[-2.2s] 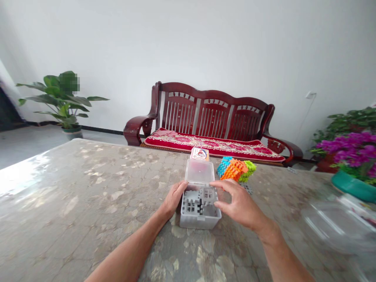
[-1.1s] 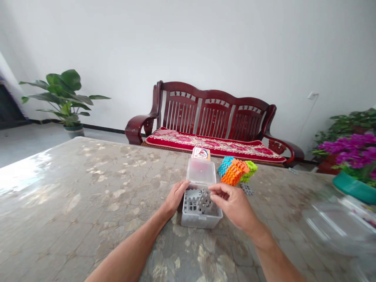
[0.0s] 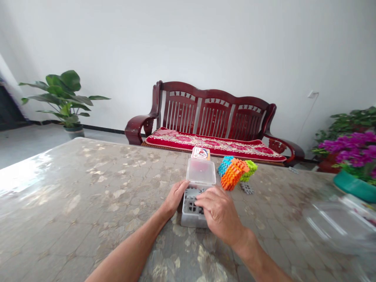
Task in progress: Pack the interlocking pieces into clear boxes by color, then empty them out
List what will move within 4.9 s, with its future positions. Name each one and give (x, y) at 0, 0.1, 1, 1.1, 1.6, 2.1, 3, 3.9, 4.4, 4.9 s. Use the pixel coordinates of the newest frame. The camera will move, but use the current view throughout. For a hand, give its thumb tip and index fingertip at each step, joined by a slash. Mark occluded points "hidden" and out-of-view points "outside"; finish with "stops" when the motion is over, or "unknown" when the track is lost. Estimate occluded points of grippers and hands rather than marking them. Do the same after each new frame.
gray lattice piece: (200, 197) (201, 197) (208, 199) (208, 199) (208, 199) (208, 199) hidden hidden hidden hidden
gray interlocking piece: (247, 189) (247, 189) (247, 189) (247, 189) (250, 187) (243, 169) (198, 194) (193, 194) stops
left hand: (189, 180)/(197, 187) (189, 180)/(197, 187) (189, 182)/(195, 189) (190, 181)/(195, 189) (189, 181)/(196, 189) (189, 181)/(195, 190) (188, 180)/(196, 184) (189, 180)/(196, 183) (188, 179)/(196, 181) (182, 174)/(190, 171)
right hand: (204, 203)/(193, 206) (204, 203)/(192, 205) (265, 183)/(262, 176) (255, 186)/(256, 181) (247, 189)/(252, 185) (242, 176)/(245, 163) (205, 196)/(200, 190) (197, 195)/(194, 198) (198, 197)/(192, 195) (226, 178)/(224, 170)

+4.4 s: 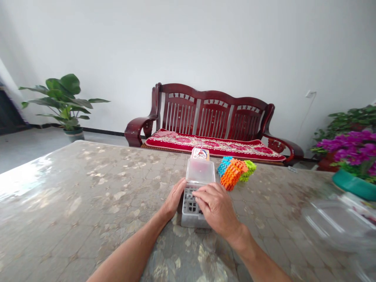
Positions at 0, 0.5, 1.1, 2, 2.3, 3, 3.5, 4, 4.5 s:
clear hinged box: (197, 212) (201, 210) (201, 210) (198, 215) (198, 215) (197, 214) (201, 213) (195, 203) (173, 176)
left hand: (187, 180)/(196, 182) (182, 175)/(190, 172) (191, 182)/(192, 194) (196, 195)/(202, 187) (195, 195)/(204, 188) (195, 195)/(203, 188) (206, 218)/(205, 191) (194, 213)/(201, 186) (172, 180)/(178, 161)
right hand: (197, 197)/(191, 196) (225, 179)/(223, 170) (225, 177)/(213, 175) (203, 192)/(198, 184) (196, 202)/(199, 182) (199, 222)/(199, 186) (205, 227)/(215, 190) (211, 228)/(213, 193) (213, 223)/(205, 210)

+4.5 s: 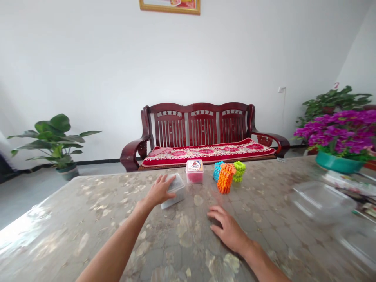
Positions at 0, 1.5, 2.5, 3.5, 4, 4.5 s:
clear hinged box: (172, 192) (174, 175) stops
clear plastic tub: (322, 204) (322, 204) (322, 204) (322, 204) (320, 202) (277, 203)
clear plastic lid: (324, 197) (324, 197) (324, 197) (324, 197) (322, 195) (279, 196)
left hand: (172, 195)/(174, 177) (165, 193)/(161, 180) (181, 212)/(180, 200) (179, 213)/(180, 203) stops
right hand: (215, 227)/(206, 217) (214, 223)/(207, 219) (215, 221)/(208, 218) (282, 198)/(280, 186) (306, 199)/(306, 193) (279, 215)/(273, 202)

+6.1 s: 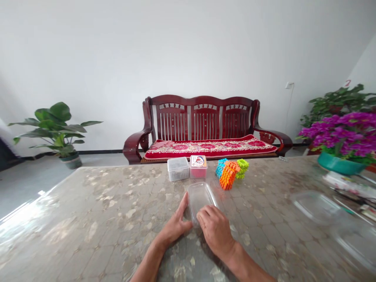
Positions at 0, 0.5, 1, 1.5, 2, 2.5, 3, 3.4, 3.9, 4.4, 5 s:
clear plastic tub: (203, 206) (204, 206) (204, 206) (203, 207) (200, 202) (193, 200) (195, 200) (195, 199) (195, 199) (196, 198) (204, 201)
clear plastic lid: (203, 201) (204, 201) (204, 198) (210, 186) (250, 197) (267, 204) stops
few orange interlocking pieces: (233, 166) (233, 166) (233, 166) (233, 166) (233, 166) (233, 166) (232, 165) (236, 164) (249, 180) (236, 195) (237, 196)
left hand: (189, 225)/(187, 193) (191, 223)/(189, 192) (196, 216)/(189, 192) (196, 217)/(188, 195) (192, 215)/(184, 192) (182, 197)/(178, 187) (184, 197)/(175, 185) (183, 196)/(176, 185) (181, 196)/(172, 185) (182, 201)/(176, 186) (191, 204)/(183, 181)
right hand: (200, 217)/(199, 222) (199, 221)/(198, 222) (202, 214)/(200, 220) (226, 202)/(220, 197) (268, 210)/(263, 201) (267, 214)/(262, 210) (234, 167)/(238, 157) (234, 166)/(234, 160) (250, 182)/(249, 177) (244, 194)/(240, 187) (237, 179)/(242, 168)

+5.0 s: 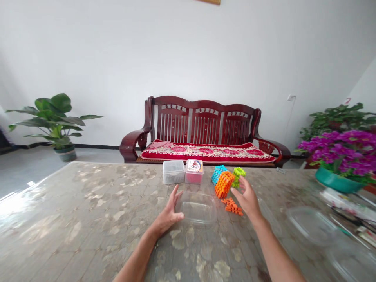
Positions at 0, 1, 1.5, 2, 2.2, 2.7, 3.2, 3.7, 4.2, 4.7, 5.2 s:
stack of orange interlocking pieces: (227, 178) (219, 184) (191, 212) stops
stack of orange interlocking pieces: (224, 184) (224, 184) (224, 184) (224, 184) (224, 184) (224, 184) (223, 182) (223, 185) (208, 207) (203, 210) (204, 212)
left hand: (183, 212)/(177, 186) (187, 227)/(187, 194) (193, 227)/(184, 190) (195, 228)/(185, 190) (195, 227)/(185, 190) (196, 226)/(185, 191) (196, 226)/(185, 190) (195, 226)/(185, 190) (191, 226)/(185, 191) stops
right hand: (232, 188)/(238, 177) (217, 191)/(217, 177) (197, 217)/(190, 200) (200, 214)/(191, 207) (203, 211)/(195, 212) (228, 181)/(230, 173) (221, 182)/(230, 174) (223, 186)/(227, 175) (211, 215)/(206, 198) (213, 213)/(205, 201) (214, 214)/(203, 205)

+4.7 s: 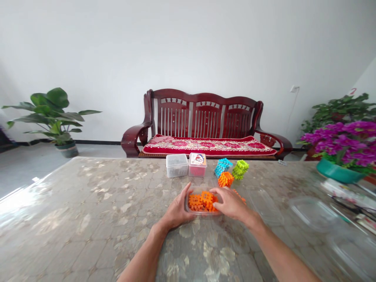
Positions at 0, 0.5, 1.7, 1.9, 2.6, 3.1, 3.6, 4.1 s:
stack of orange interlocking pieces: (226, 179) (226, 179) (225, 179) (225, 180) (216, 187) (203, 198) (202, 201) (202, 202)
right hand: (217, 204)/(210, 192) (218, 204)/(207, 196) (225, 178)/(233, 172) (223, 179)/(231, 172) (215, 194)/(214, 180) (206, 207)/(201, 189) (210, 202)/(202, 186) (214, 202)/(207, 199)

